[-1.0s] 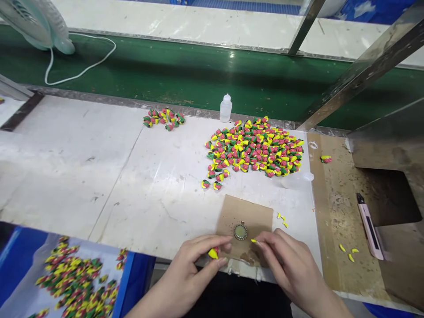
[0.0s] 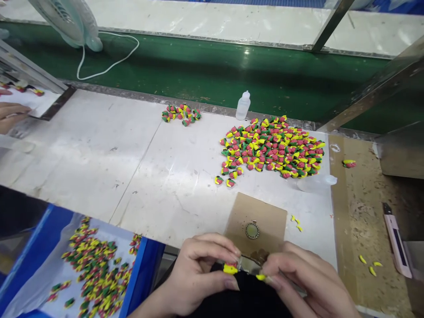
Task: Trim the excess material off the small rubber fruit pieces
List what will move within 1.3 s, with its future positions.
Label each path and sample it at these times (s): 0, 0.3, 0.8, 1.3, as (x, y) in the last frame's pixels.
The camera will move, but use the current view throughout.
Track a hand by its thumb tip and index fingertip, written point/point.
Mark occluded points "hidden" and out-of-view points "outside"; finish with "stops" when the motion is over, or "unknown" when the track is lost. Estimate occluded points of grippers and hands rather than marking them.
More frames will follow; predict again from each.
red, yellow and green rubber fruit piece: (231, 269) (244, 284) (247, 271) (250, 272)
small yellow rubber banana: (261, 277) (254, 282) (252, 272) (254, 268)
left hand: (241, 289)/(236, 264) (251, 316)/(242, 274) (261, 289)/(258, 264) (265, 291)/(261, 264)
right hand: (270, 270)/(266, 283) (266, 276)/(258, 290) (265, 268)/(257, 280) (269, 268)/(261, 278)

